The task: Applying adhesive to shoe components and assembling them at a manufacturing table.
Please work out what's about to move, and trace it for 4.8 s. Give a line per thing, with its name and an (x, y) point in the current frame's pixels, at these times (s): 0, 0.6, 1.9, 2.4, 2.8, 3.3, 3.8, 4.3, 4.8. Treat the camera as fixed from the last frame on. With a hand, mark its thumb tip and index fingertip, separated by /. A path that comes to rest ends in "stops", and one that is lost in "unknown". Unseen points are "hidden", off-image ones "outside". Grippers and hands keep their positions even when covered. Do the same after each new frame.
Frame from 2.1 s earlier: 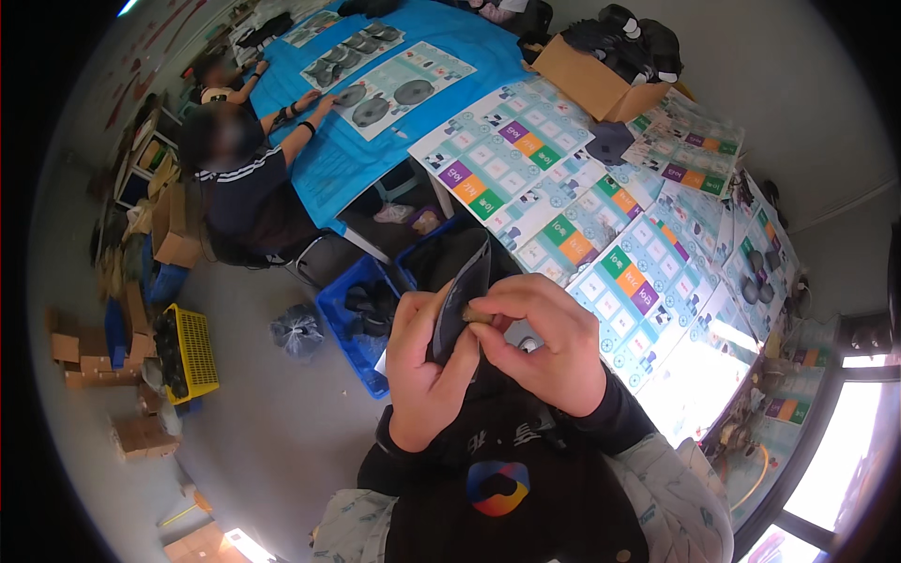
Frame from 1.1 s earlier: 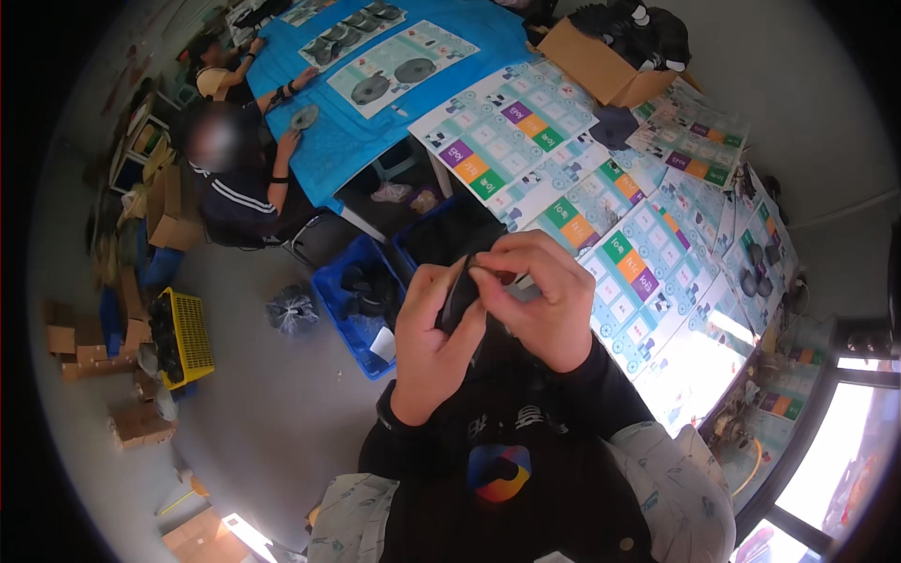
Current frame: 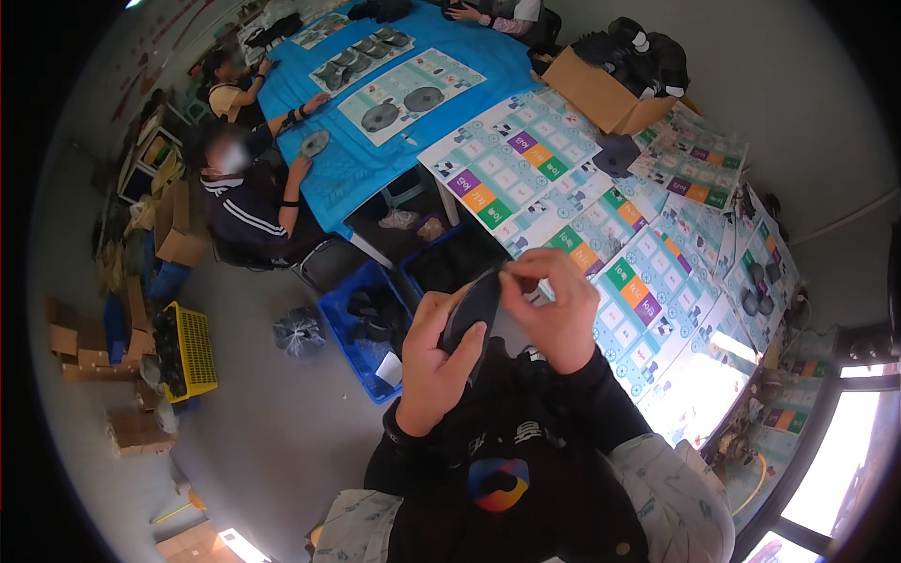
dark gray fabric shoe piece: (473, 310) (474, 317) (445, 343) (375, 332) (362, 403) (352, 377) hidden hidden hidden
small brown rubber eraser: (504, 269) (485, 317) (653, 236) (604, 259) (602, 289) (584, 306) hidden hidden hidden
left hand: (482, 329)/(474, 286) (482, 336)/(475, 291) (400, 338)/(425, 305) (338, 344)/(353, 315) (365, 401)/(359, 406) (364, 383)/(352, 380) (411, 390)/(412, 390) (619, 402)/(622, 390) (707, 405)/(703, 403)
right hand: (499, 286)/(510, 271) (501, 318)/(510, 305) (638, 254)/(649, 239) (605, 268)/(607, 253) (609, 298)/(609, 286) (589, 314)/(588, 302) (603, 356)/(606, 342) (623, 398)/(620, 393) (701, 410)/(698, 405)

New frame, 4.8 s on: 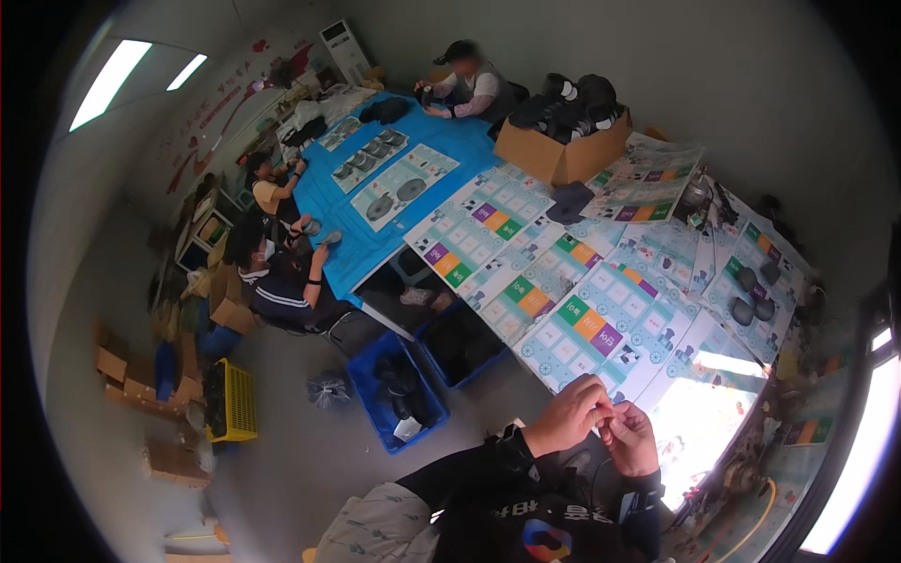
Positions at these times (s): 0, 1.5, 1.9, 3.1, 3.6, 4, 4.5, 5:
left hand: (610, 409)/(601, 406) (445, 436)/(439, 434) (407, 446)/(405, 445) (431, 395)/(428, 398) (433, 317)/(433, 320) (418, 406)/(419, 410) (424, 340)/(427, 344) (426, 376)/(431, 380)
right hand: (614, 419)/(610, 413) (748, 438)/(749, 439) (751, 433)/(749, 436) (595, 531)/(594, 533) (613, 467)/(612, 469) (588, 478)/(588, 482) (592, 458)/(589, 462) (586, 488)/(587, 488)

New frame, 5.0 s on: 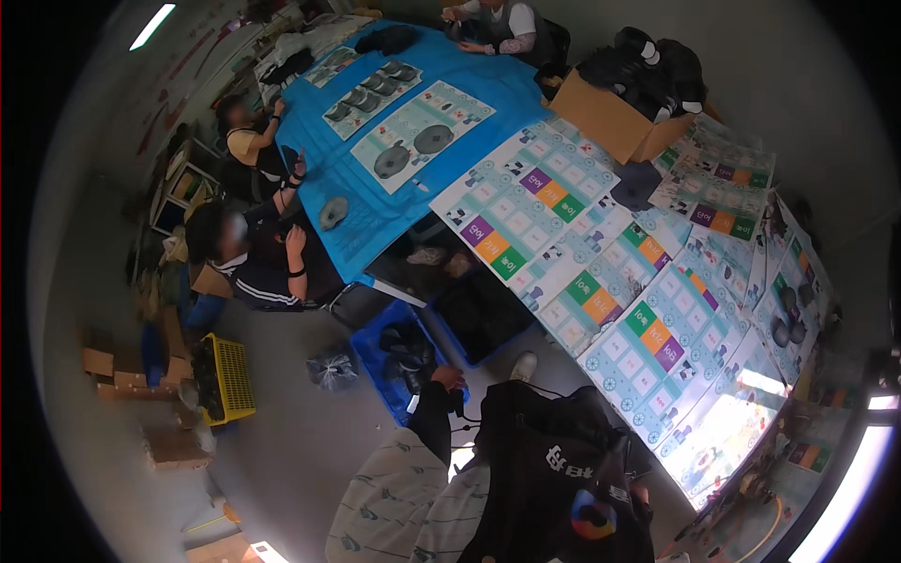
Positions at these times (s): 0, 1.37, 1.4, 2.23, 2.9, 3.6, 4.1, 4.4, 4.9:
left hand: (461, 372)/(465, 375) (464, 379)/(466, 385) (463, 380)/(465, 386) (456, 389)/(458, 396) stops
right hand: (623, 486)/(624, 484) (635, 454)/(635, 456) (635, 454)/(635, 456) (631, 447)/(631, 444) (636, 453)/(635, 448) (635, 433)/(632, 436) (635, 428)/(633, 431) stops

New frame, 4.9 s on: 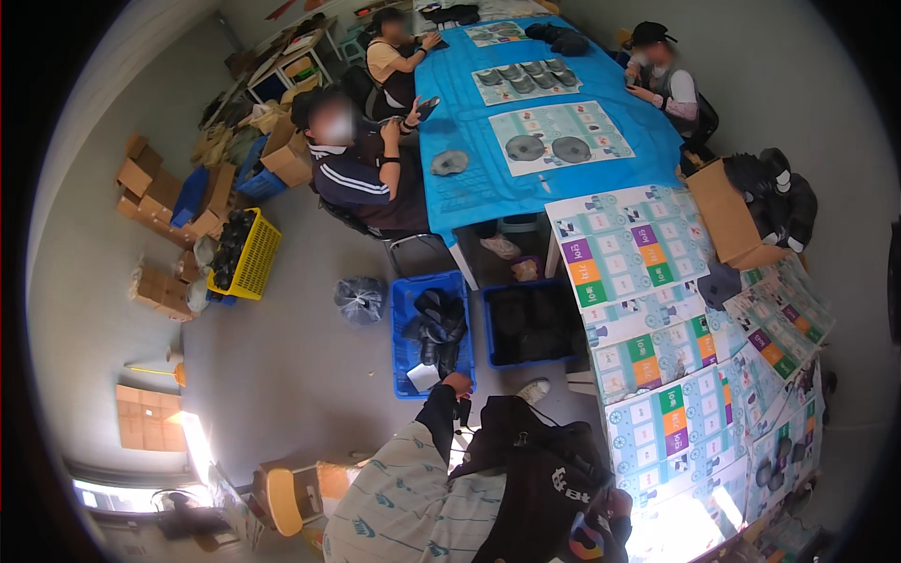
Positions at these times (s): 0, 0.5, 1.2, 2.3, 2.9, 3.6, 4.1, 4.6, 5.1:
left hand: (476, 384)/(473, 392) (475, 384)/(475, 392) (479, 385)/(478, 391) (483, 375)/(482, 382) (588, 364)/(581, 362) (591, 397)/(590, 393) (549, 375)/(547, 370) (556, 377)/(555, 373) (558, 379)/(557, 375)
right hand: (609, 490)/(607, 488) (609, 489)/(609, 487) (610, 488)/(608, 486) (661, 428)/(672, 408) (625, 415)/(636, 375) (566, 435)/(527, 392) (612, 371)/(609, 365) (615, 389)/(611, 382) (615, 394)/(610, 386)

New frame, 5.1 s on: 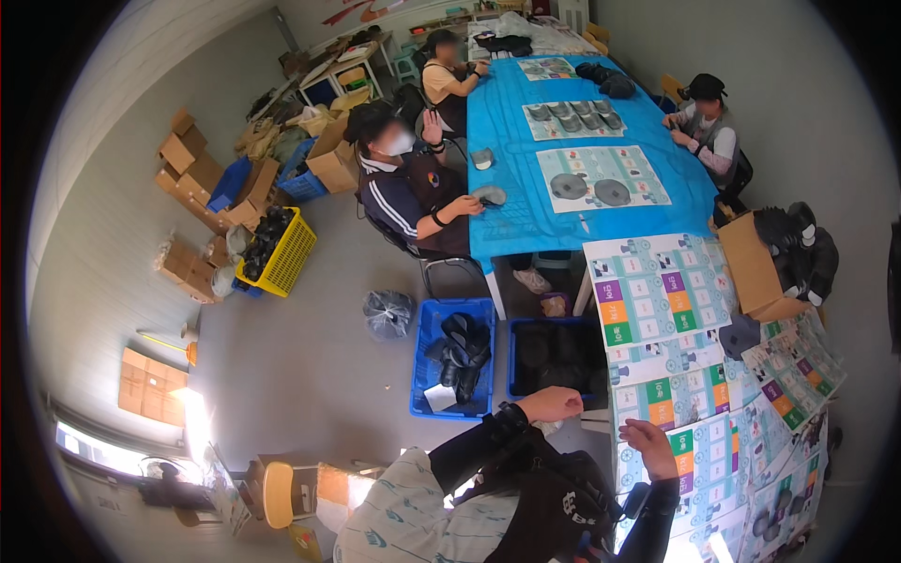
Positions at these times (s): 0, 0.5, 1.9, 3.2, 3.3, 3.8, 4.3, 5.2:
left hand: (578, 411)/(578, 407) (582, 412)/(580, 409) (587, 419)/(585, 417) (590, 415)/(588, 414) (590, 416)/(588, 414) (585, 418)/(584, 415) (587, 419)/(586, 418) (592, 433)/(591, 429)
right hand: (632, 429)/(628, 422) (632, 429)/(628, 424) (636, 436)/(631, 430) (640, 431)/(634, 425) (641, 432)/(634, 426) (637, 434)/(630, 428) (638, 437)/(631, 432) (664, 453)/(658, 446)

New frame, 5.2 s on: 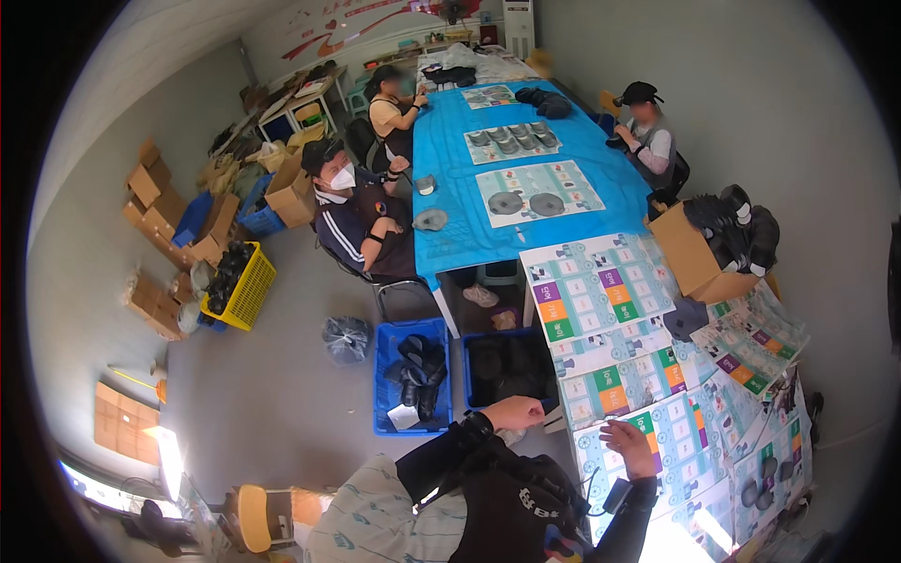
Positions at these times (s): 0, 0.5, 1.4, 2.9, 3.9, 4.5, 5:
left hand: (539, 419)/(539, 416) (537, 432)/(533, 431) (486, 262)/(497, 261) (573, 340)/(583, 328) stops
right hand: (615, 428)/(609, 424) (612, 464)/(604, 459) (714, 471)/(709, 459) (656, 311)/(663, 310) (734, 265)/(751, 251) (733, 267)/(754, 258) (747, 295)/(762, 290)

